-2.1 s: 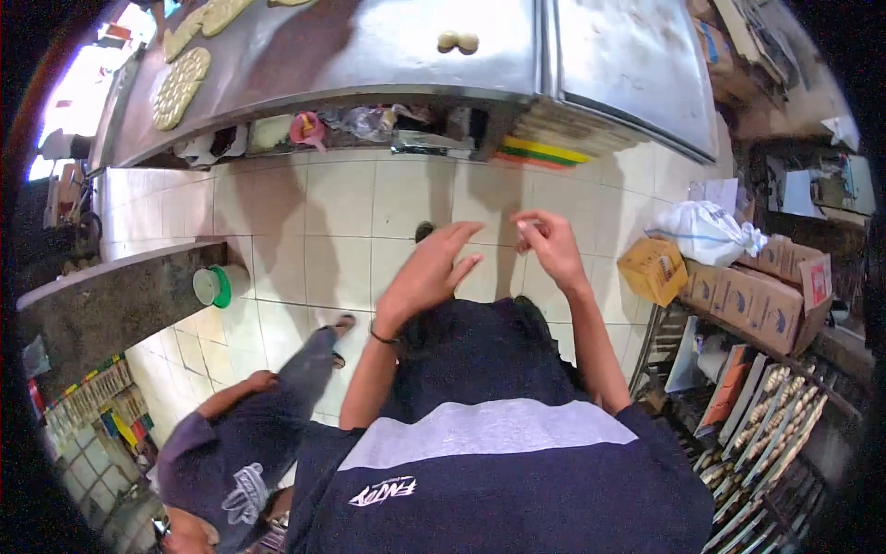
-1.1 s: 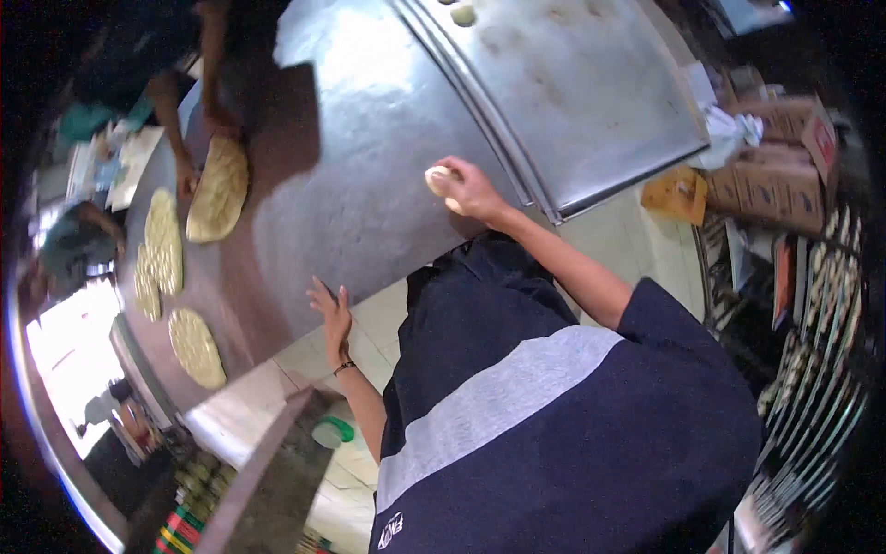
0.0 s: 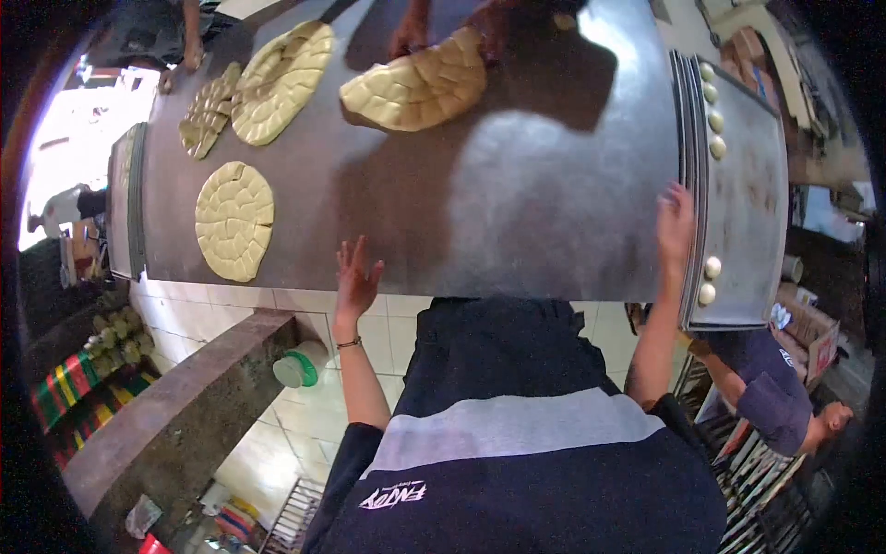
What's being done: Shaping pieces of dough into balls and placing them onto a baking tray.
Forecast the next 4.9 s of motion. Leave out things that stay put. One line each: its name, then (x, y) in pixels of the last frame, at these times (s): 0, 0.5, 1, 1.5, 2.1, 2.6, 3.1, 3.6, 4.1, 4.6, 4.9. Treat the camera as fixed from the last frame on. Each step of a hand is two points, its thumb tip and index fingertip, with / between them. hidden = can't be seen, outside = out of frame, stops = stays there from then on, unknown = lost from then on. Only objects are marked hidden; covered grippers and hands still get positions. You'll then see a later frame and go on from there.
dough ball: hidden hidden (494, 240) (566, 249) (463, 262) (416, 224) (387, 194) (422, 232) (483, 246) (477, 240) (552, 247)
dough ball: hidden hidden (520, 234) (591, 249) (611, 270) (608, 235) (612, 211) (573, 237) (531, 254) (499, 256) (569, 263)
left hand: (380, 264)/(362, 234) (380, 246)/(339, 217) (375, 250)/(341, 222) (564, 230)/(565, 220) (470, 257)/(464, 237) (433, 222)/(425, 208) (394, 177)/(390, 166) (421, 240)/(427, 225) (485, 252)/(493, 221) (460, 271)/(445, 232) (479, 275)/(460, 245)
right hand: (660, 200)/(672, 185) (454, 87)/(469, 91) (501, 246)/(508, 245) (577, 249)/(580, 232) (595, 272)/(601, 258) (580, 237)/(587, 228) (603, 197)/(608, 195) (566, 241)/(579, 226) (522, 262)/(534, 243) (478, 266)/(470, 241) (549, 263)/(548, 241)

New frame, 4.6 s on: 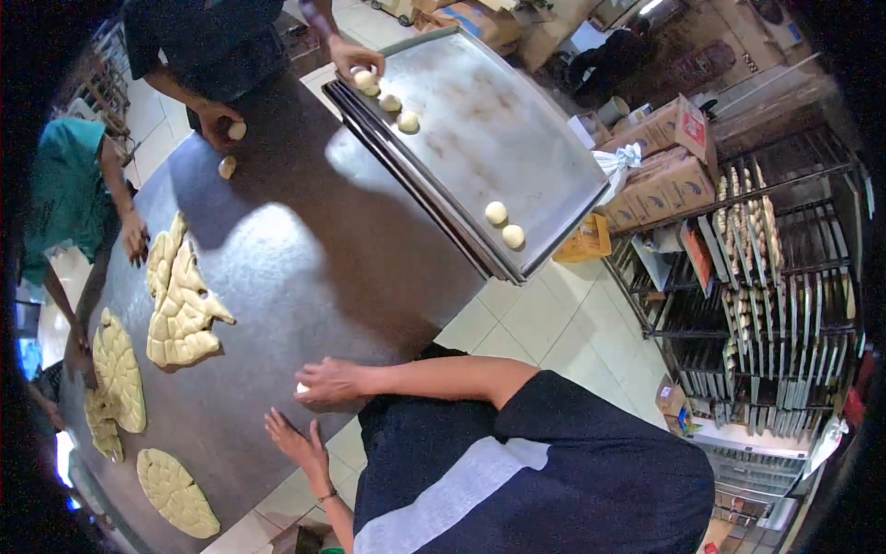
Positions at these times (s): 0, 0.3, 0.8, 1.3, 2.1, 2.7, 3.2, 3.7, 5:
dough ball: (303, 389) (334, 355) (552, 168) (509, 205) stops
dough ball: (330, 385) (358, 353) (563, 184) (528, 224) stops
dough ball: hidden hidden hidden hidden hidden hidden (320, 352) (311, 338) (336, 393)
dough ball: hidden hidden hidden hidden hidden (241, 293) (363, 369) (520, 296) (364, 353)
small dough piece: hidden hidden hidden hidden hidden hidden (383, 390) (527, 325) (271, 252)
left hand: (314, 421)/(274, 406) (334, 408)/(298, 403) (344, 386)/(295, 399) unknown
right hand: (321, 407)/(298, 396) (340, 370)/(326, 355) (545, 175)/(550, 158) (514, 216)/(514, 189) (217, 313)/(214, 294) (221, 288)/(225, 269) (357, 370)/(356, 353) (512, 298)/(507, 285) (351, 369)/(350, 358)

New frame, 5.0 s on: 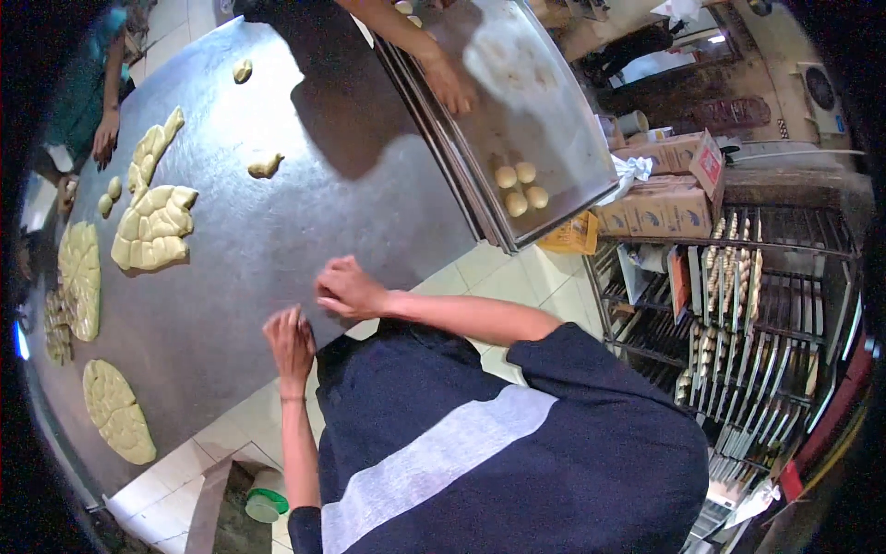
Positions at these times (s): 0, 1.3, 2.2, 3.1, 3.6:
dough ball: (298, 325) (211, 254) (299, 282) (471, 185) (472, 125)
dough ball: (336, 288) (336, 197) (345, 271) (489, 213) (550, 189)
left hand: (304, 324)/(294, 307) (222, 246)/(215, 229) (299, 298)/(275, 255) (329, 302)/(280, 289) (321, 300)/(272, 289)
right hand: (319, 302)/(320, 290) (321, 189)/(325, 177) (344, 281)/(345, 263) (507, 195)/(493, 164) (544, 177)/(557, 152)

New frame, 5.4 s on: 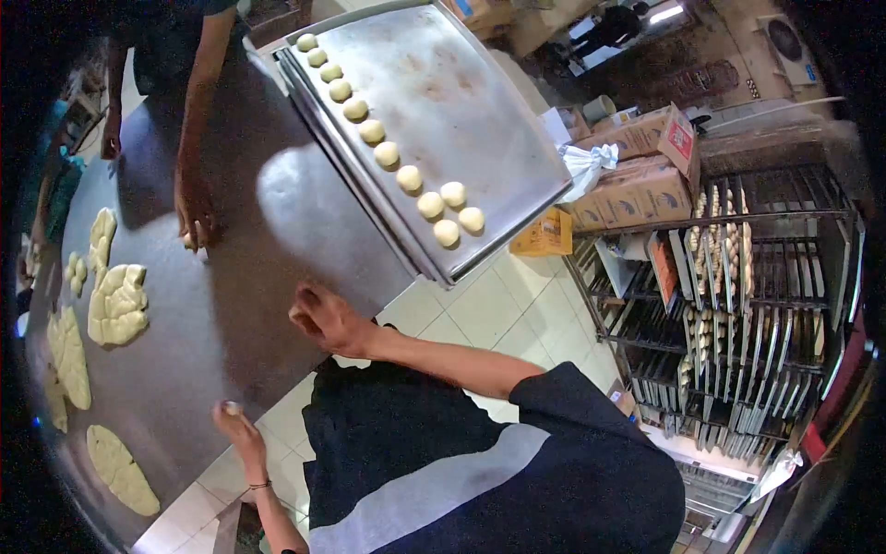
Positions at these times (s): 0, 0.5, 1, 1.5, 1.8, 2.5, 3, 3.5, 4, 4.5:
dough ball: (231, 410) (233, 388) (208, 380) (187, 367) (181, 326) (263, 350) (266, 342) (527, 149) (482, 181) (482, 181)
dough ball: (313, 313) (279, 331) (298, 322) (332, 297) (290, 269) (290, 334) (289, 340) (528, 182) (497, 204) (499, 203)
left hand: (236, 403)/(222, 394) (231, 379)/(218, 368) (210, 369)/(206, 360) (192, 360)/(186, 346) (183, 324)/(177, 313) (266, 359)/(249, 333) (278, 368)/(228, 356) (276, 363)/(223, 356) (272, 367)/(223, 363) (286, 353)/(229, 349)
right hand: (309, 318)/(311, 303) (262, 338)/(266, 327) (277, 323)/(281, 320) (312, 297)/(308, 286) (281, 270)/(280, 254) (287, 346)/(268, 315) (267, 348)/(256, 336) (512, 158)/(516, 140) (501, 192)/(508, 160) (464, 212)/(461, 183)

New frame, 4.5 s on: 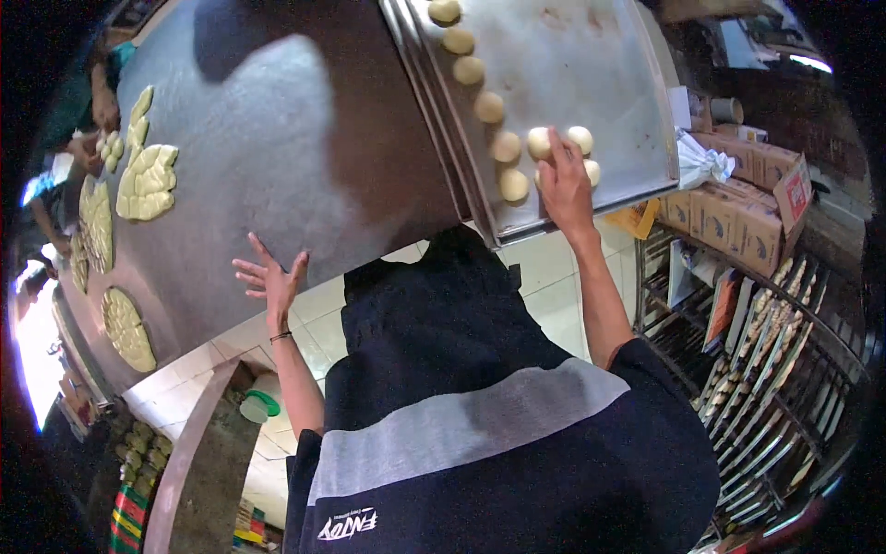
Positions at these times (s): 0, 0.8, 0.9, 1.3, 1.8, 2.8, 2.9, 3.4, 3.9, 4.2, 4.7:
dough ball: hidden hidden hidden hidden hidden (257, 266) (250, 267) (212, 292) (191, 256) (198, 283) (169, 267)
dough ball: hidden hidden hidden hidden hidden (294, 284) (284, 265) (354, 225) (368, 168) (359, 217) (394, 178)
dough piece: hidden (174, 151) (181, 153) (198, 159) (290, 244) (212, 197) stops
left hand: (307, 253)/(250, 237) (224, 277)/(194, 254) (224, 276)/(192, 251) (227, 273)/(189, 243) (223, 249)/(219, 222) (232, 260)/(224, 228) (241, 277)/(247, 256) (213, 285)/(199, 276) (196, 254)/(182, 245) (200, 268)/(188, 258) (170, 252)/(164, 245)
right hand: (544, 167)/(552, 134) (176, 154)/(177, 131) (167, 146)/(179, 123) (201, 170)/(216, 167) (286, 242)/(293, 238) (245, 290)/(251, 274) (243, 272)/(252, 260) (316, 228)/(311, 211) (324, 174)/(333, 160) (316, 209)/(322, 198) (350, 163)/(360, 155)

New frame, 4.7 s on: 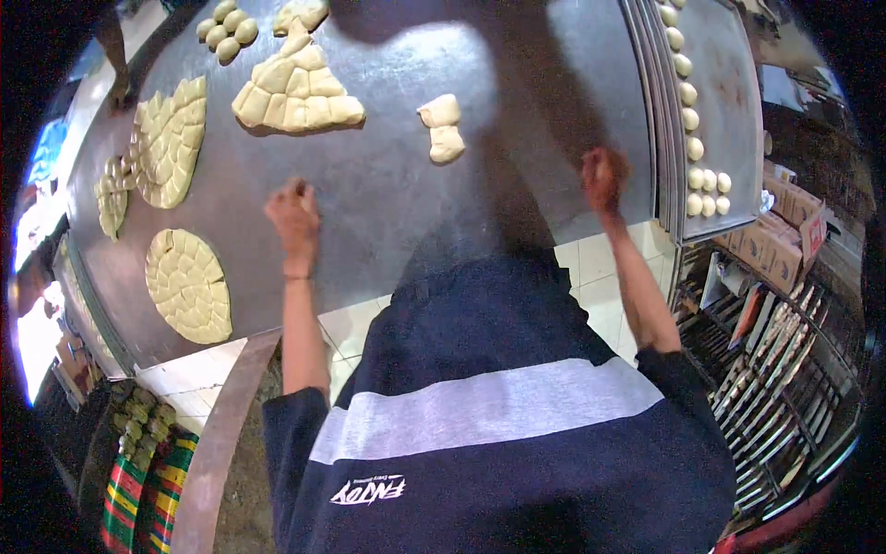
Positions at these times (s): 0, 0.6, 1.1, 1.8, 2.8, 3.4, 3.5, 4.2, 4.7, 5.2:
dough ball: (298, 205) (331, 221) (492, 206) (759, 208) (734, 185) stops
dough ball: (598, 169) (580, 175) (519, 208) (758, 231) (732, 208) stops
dough piece: (442, 129) (442, 129) (442, 129) (442, 129) (442, 129) (397, 184) (436, 169) (535, 168) (531, 173) (544, 165)
dough piece: hidden hidden hidden hidden hidden hidden (415, 194) (383, 202) (378, 186) (345, 188)
left hand: (313, 185)/(304, 174) (347, 220)/(330, 201) (485, 238)/(457, 199) (525, 214)/(474, 194) (537, 254)/(510, 211) (395, 202)/(397, 185) (415, 189)/(416, 183) (403, 194)/(388, 176) (383, 185)/(374, 167) (352, 179)/(344, 168)
right hand: (580, 146)/(587, 142) (571, 173)/(579, 152) (510, 217)/(500, 178) (751, 202)/(755, 193) (704, 145)/(704, 128) (395, 186)/(392, 171) (445, 162)/(439, 152) (512, 170)/(518, 157) (520, 170)/(526, 166) (537, 151)/(545, 150)

